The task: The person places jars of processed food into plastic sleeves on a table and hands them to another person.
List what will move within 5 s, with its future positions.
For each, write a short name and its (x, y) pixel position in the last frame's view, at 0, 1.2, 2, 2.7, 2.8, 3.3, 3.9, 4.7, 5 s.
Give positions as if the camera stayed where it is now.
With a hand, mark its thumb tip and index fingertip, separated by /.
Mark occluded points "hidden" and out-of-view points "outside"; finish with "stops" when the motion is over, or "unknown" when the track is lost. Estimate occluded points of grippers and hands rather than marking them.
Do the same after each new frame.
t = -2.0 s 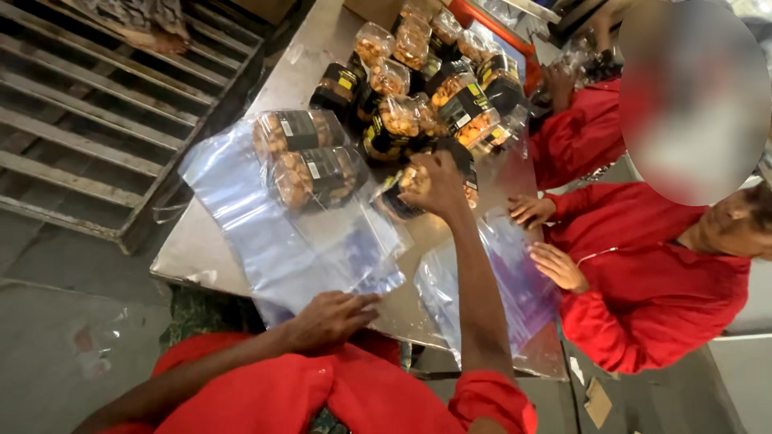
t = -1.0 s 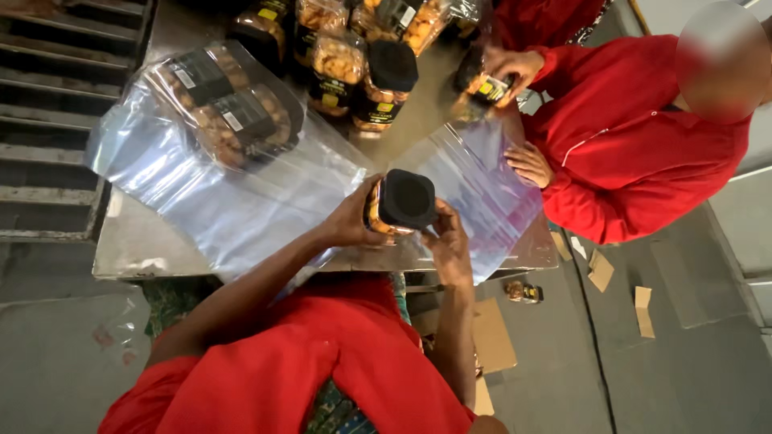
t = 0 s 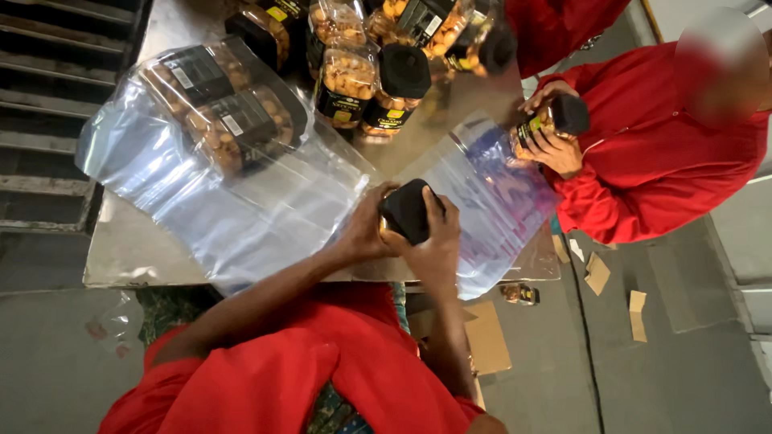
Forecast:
left hand: (404, 247)/(395, 182) (414, 253)/(403, 192) (410, 262)/(403, 191) (418, 253)/(402, 190) (418, 252)/(403, 190) (416, 252)/(410, 187) (417, 253)/(414, 182) (422, 247)/(409, 186) (425, 245)/(412, 185)
right hand: (383, 234)/(427, 187) (389, 237)/(427, 197) (395, 262)/(408, 201) (389, 253)/(415, 199) (388, 253)/(415, 198) (488, 223)/(452, 180) (403, 238)/(435, 190) (401, 238)/(437, 194) (407, 237)/(439, 196)

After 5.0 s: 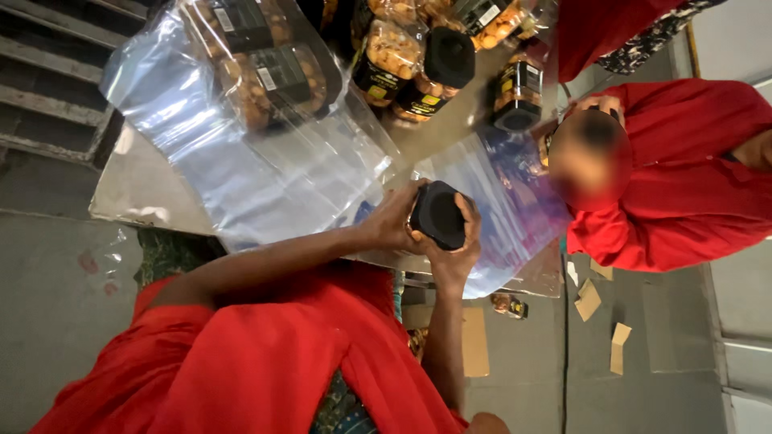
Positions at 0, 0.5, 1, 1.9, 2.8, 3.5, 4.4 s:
black-lidded snack jar: (437, 216) (438, 216) (425, 215) (355, 223) (284, 135) (337, 125) outside
clear plastic sleeve with jars: (273, 84) (273, 84) (271, 83) (262, 95) (243, 84) (289, 121) outside
left hand: (429, 246)/(430, 180) (421, 258)/(419, 169) (343, 234)/(345, 215) (313, 224)/(337, 191) (294, 203)/(297, 203) (219, 201)/(174, 172) (203, 148)/(159, 106)
right hand: (414, 233)/(457, 199) (476, 243)/(466, 210) (401, 239)/(429, 216) (375, 219)/(365, 198) (336, 220)/(377, 165) (411, 135)/(372, 118) (602, 23)/outside

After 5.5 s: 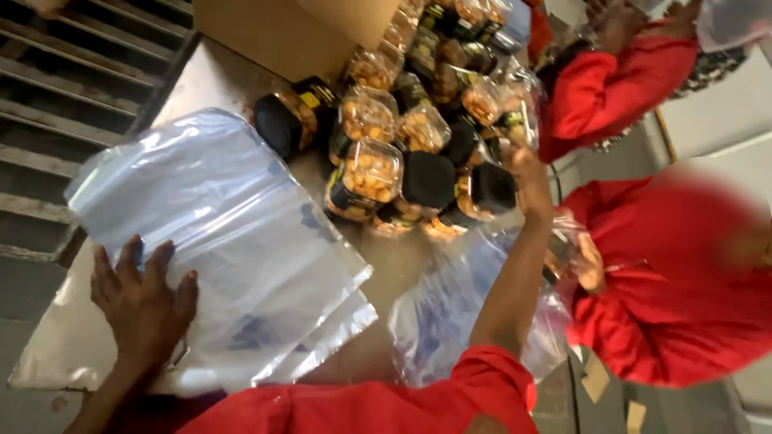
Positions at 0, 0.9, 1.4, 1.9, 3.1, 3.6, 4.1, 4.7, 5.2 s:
black-lidded snack jar: (487, 190) (408, 359) (411, 351) (413, 350) (415, 345) (410, 358) (396, 365) (401, 357) (404, 351)
right hand: (484, 182)/(500, 144) (373, 364)/(407, 311) (364, 346)/(421, 324) (372, 359)/(421, 327) (393, 341)/(427, 313) (397, 381)/(417, 312) (407, 405)/(418, 315) (379, 388)/(408, 321) (380, 376)/(413, 316)

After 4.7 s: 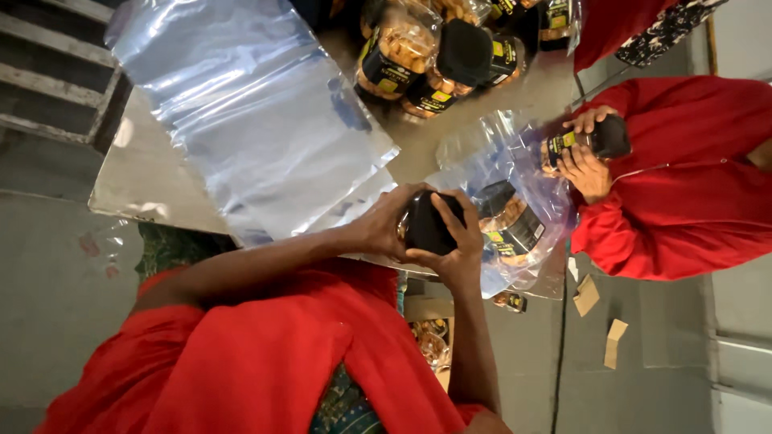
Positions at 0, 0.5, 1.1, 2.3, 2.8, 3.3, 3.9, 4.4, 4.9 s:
black-lidded snack jar: (428, 223) (432, 220) (438, 209) (438, 207) (439, 207) (431, 207) (428, 213) (420, 216) (398, 227)
clear plastic sleeve: (253, 115) (253, 115) (253, 115) (253, 115) (253, 115) (253, 115) (272, 111) (266, 121) (259, 124)
left hand: (417, 257)/(428, 185) (427, 255)/(426, 185) (431, 250)/(434, 169) (446, 241)/(458, 174) (447, 239)/(456, 171) (355, 189)/(356, 180) (299, 220)/(297, 202) (286, 225)/(283, 205) (298, 209)/(290, 203)
right hand: (402, 255)/(435, 197) (403, 246)/(440, 195) (515, 230)/(483, 190) (405, 224)/(429, 202) (406, 223)/(432, 199) (477, 262)/(491, 217) (419, 251)/(450, 209) (395, 248)/(416, 217) (385, 256)/(423, 208)

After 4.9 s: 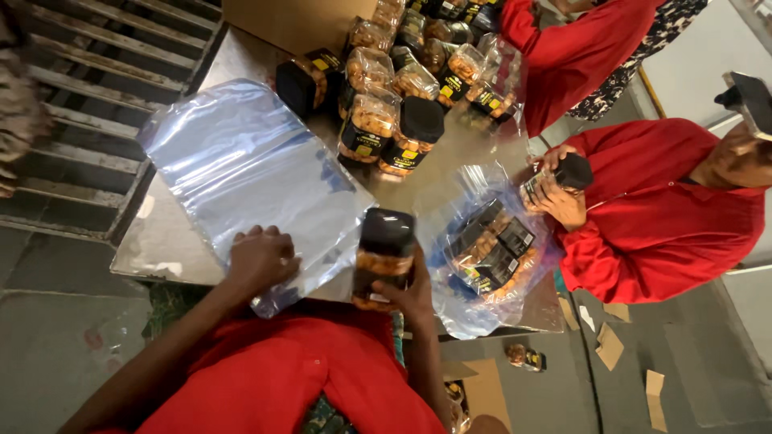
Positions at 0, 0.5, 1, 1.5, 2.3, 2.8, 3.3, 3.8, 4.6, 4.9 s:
black-lidded snack jar: (384, 258) (333, 270) (366, 239) (337, 227) (282, 173) (257, 152) (263, 136) (266, 127) (254, 116) (242, 119)
clear plastic sleeve: (253, 190) (251, 193) (248, 188) (251, 189) (257, 181) (258, 174) (266, 177) (263, 172) (272, 173) (256, 173)
left hand: (294, 258)/(287, 254) (285, 242)/(287, 241) (274, 257)/(280, 233) (277, 248)/(288, 195) (318, 267)/(343, 229) (335, 285)/(352, 255) (329, 274)/(355, 239) (331, 277)/(355, 254) (325, 297)/(354, 257) (314, 290)/(343, 257)
right hand: (376, 286)/(404, 239) (336, 305)/(339, 237) (361, 262)/(378, 211) (332, 244)/(350, 191) (320, 177)/(315, 147) (269, 147)/(273, 131) (306, 162)/(332, 140) (263, 170)/(302, 143) (245, 150)/(263, 144) (273, 200)/(287, 168)

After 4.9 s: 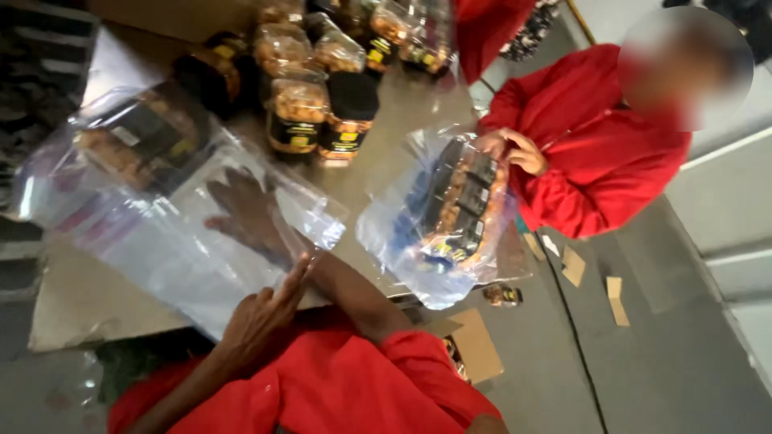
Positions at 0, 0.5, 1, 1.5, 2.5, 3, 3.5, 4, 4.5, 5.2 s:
clear plastic sleeve: (187, 199) (210, 204) (189, 213) stops
black-lidded snack jar: (297, 113) (297, 113) (307, 126) (320, 200) (321, 198) (328, 202) (331, 210) (348, 226) (367, 241) (362, 249)
left hand: (279, 310)/(304, 270) (313, 268)/(340, 241) (326, 166)/(328, 134) (317, 221)/(313, 193) (329, 160)/(322, 147) (338, 186)/(314, 146) (341, 225)/(328, 163) (364, 261)/(346, 186) (369, 284)/(350, 206) (362, 281)/(350, 216)
right hand: (215, 223)/(222, 185) (333, 282)/(350, 253) (339, 281)/(351, 262) (345, 282)/(355, 264) (326, 227)/(352, 188) (344, 238)/(368, 205) (338, 242)/(361, 203) (362, 274)/(367, 251) (370, 273)/(384, 217) (346, 276)/(360, 222)

